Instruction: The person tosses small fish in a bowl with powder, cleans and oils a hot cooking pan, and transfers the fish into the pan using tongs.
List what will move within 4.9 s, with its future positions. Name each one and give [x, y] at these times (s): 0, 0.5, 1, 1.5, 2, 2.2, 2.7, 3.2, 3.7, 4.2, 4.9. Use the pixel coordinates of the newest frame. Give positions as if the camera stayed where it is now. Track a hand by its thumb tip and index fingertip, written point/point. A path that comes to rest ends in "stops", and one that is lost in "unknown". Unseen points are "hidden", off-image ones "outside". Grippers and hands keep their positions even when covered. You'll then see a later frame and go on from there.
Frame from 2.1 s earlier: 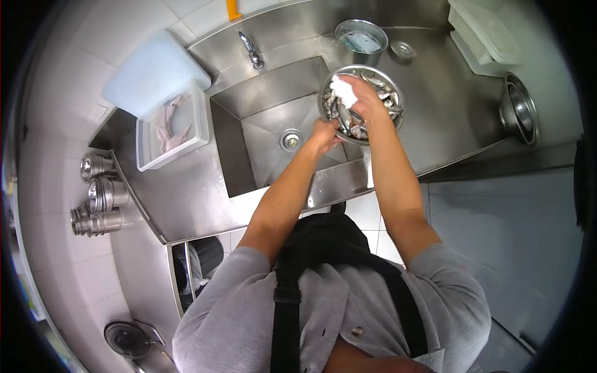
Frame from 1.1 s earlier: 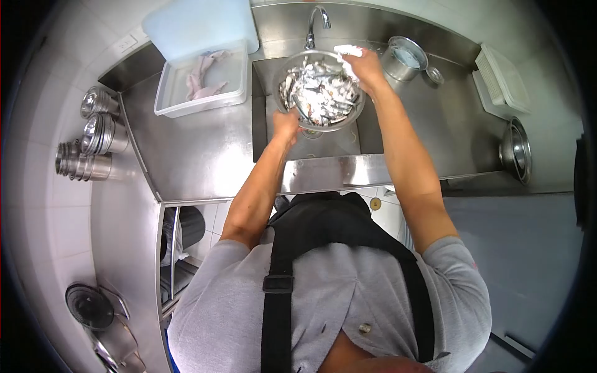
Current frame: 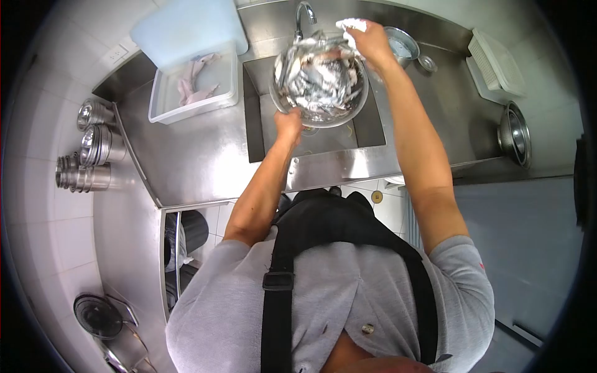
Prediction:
steel bowl of small fish: [319, 84] [319, 79] [322, 86] [324, 90] [318, 89] [315, 72] [320, 64] [318, 70] [321, 92] stops
left hand: [297, 108]/[298, 103] [298, 104]/[297, 99] [299, 108]/[299, 104] [304, 111]/[304, 104] [297, 110]/[294, 101] [297, 102]/[297, 95] [296, 95]/[295, 88] [295, 100]/[292, 93] [301, 112]/[300, 105] stops
right hand: [345, 28]/[343, 26] [333, 20]/[336, 19] [352, 23]/[354, 21] [337, 20]/[342, 23] [323, 36]/[318, 35] [334, 28]/[334, 27] [352, 15]/[352, 17] [359, 26]/[357, 30] [324, 56]/[327, 52] [328, 38]/[327, 40] [322, 69]/[319, 54]

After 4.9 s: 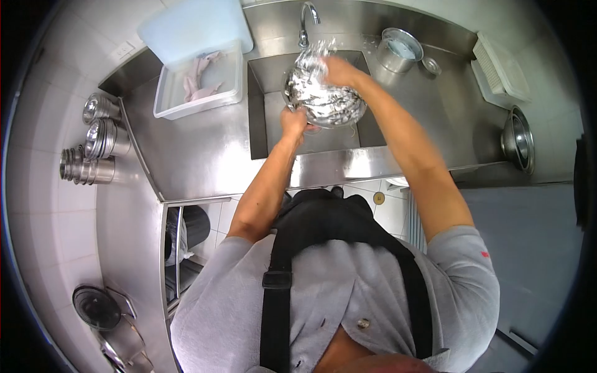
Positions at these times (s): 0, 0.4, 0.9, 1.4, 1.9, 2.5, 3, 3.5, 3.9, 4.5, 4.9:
steel bowl of small fish: [325, 93] [309, 79] [311, 80] [315, 83] [311, 84] [307, 79] [308, 78] [315, 80] [319, 88] [302, 93] [260, 129]
left hand: [303, 108]/[303, 106] [282, 101]/[283, 97] [278, 100]/[272, 90] [288, 101]/[281, 94] [286, 102]/[281, 93] [284, 106]/[278, 93] [281, 103]/[275, 89] [288, 93]/[281, 83] [293, 110]/[288, 100] [285, 116]/[279, 114] [257, 155]/[246, 147]
right hand: [323, 68]/[321, 53] [352, 86]/[352, 81] [352, 90]/[354, 79] [355, 90]/[353, 84] [353, 88]/[352, 79] [348, 90]/[353, 78] [351, 86]/[359, 74] [352, 94]/[359, 85] [361, 93]/[367, 83] [341, 51]/[342, 50] [337, 93]/[337, 91]

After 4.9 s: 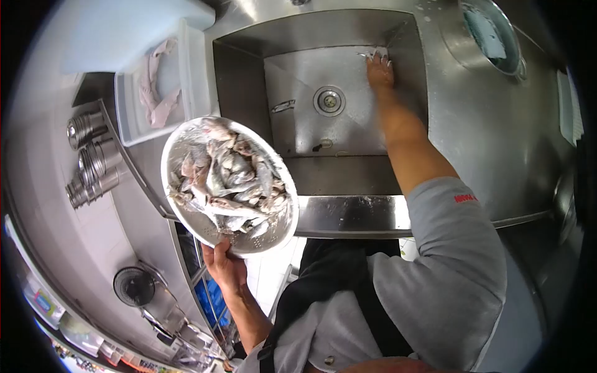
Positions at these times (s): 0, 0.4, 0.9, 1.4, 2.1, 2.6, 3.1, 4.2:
steel bowl of small fish: [230, 186] [219, 206] [217, 201] [232, 162] [203, 212] [183, 226] [186, 224] [186, 230]
small silver fish: [283, 106] [283, 106] [283, 106] [234, 78] hidden hidden hidden hidden
left hand: [225, 241]/[212, 223] [224, 256]/[212, 239] [217, 254]/[204, 238] [223, 210]/[213, 194] [205, 254]/[194, 240] [196, 262]/[184, 250] [196, 261]/[186, 249] [197, 270]/[187, 258]
right hand: [369, 64]/[370, 59] [338, 82]/[335, 72] [287, 102]/[287, 97] [229, 104]/[224, 93] [294, 28]/[296, 17] [305, 22]/[307, 27] outside/[314, 7] [312, 92]/[313, 92]

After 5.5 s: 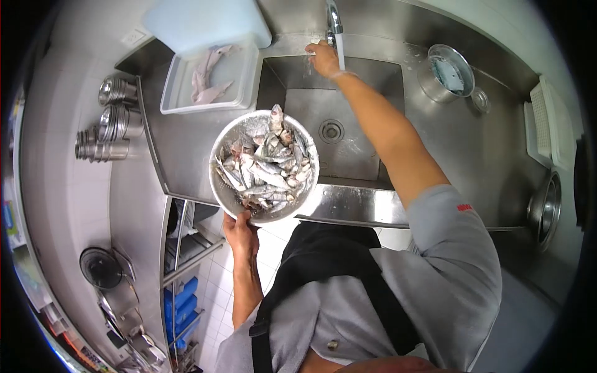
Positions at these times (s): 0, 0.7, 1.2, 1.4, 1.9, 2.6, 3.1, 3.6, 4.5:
steel bowl of small fish: [264, 167] [285, 152] [284, 129] [280, 144] [339, 371] outside outside outside outside
chrome faucet handle: [326, 41] [314, 59] hidden hidden hidden hidden hidden hidden hidden
left hand: [248, 212]/[241, 197] [260, 186]/[258, 170] [238, 154]/[243, 150] [244, 154]/[245, 142] [298, 368]/[314, 365] outside outside outside outside
right hand: [313, 53]/[312, 45] [351, 144]/[359, 152] [370, 207]/[381, 190] [340, 258]/[343, 256] [219, 326]/[219, 323] outside outside stops

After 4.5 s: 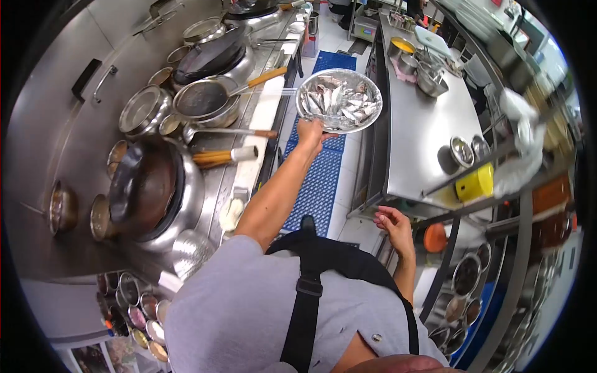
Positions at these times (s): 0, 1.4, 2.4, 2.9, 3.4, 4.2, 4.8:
steel bowl of small fish: [339, 101] [300, 12] [282, 29] stops
long steel ladle: hidden outside [313, 0] outside outside [262, 7] [278, 11]
left hand: [322, 123]/[322, 110] [305, 17]/[301, 20] [306, 13]/[306, 15] [344, 76]/[346, 80] [325, 87]/[327, 90] [332, 79]/[334, 81] [343, 96]/[342, 98]
right hand: [382, 216]/[380, 209] [359, 17]/[358, 18] [330, 8]/[330, 7] outside outside [287, 9]/[279, 8] [310, 19]/[301, 18]

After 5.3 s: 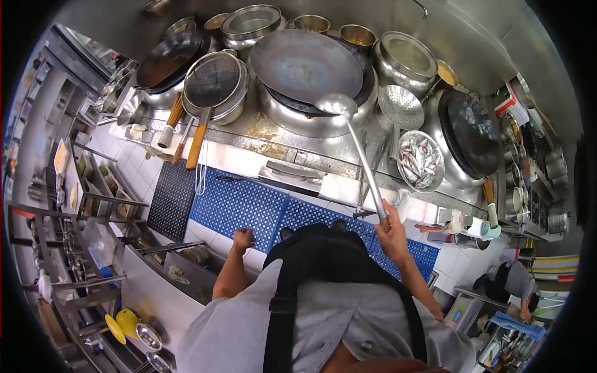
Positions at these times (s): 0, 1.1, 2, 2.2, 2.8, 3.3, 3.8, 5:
long steel ladle: [360, 154] [336, 23] [338, 37] [365, 35] [410, 90] [349, 118] [327, 99] [394, 90]
left hand: [251, 231]/[253, 232] [267, 277]/[265, 274] [257, 267]/[258, 266] [257, 266]/[258, 266] [261, 259]/[261, 258] [255, 242]/[257, 245] [259, 262]/[256, 256] [257, 246]/[258, 246]
right hand: [380, 224]/[386, 200] [362, 51]/[362, 39] [356, 61]/[357, 53] [379, 71]/[379, 75] [409, 146]/[415, 137] [360, 183]/[362, 183] [340, 174]/[344, 177] [416, 116]/[416, 119]

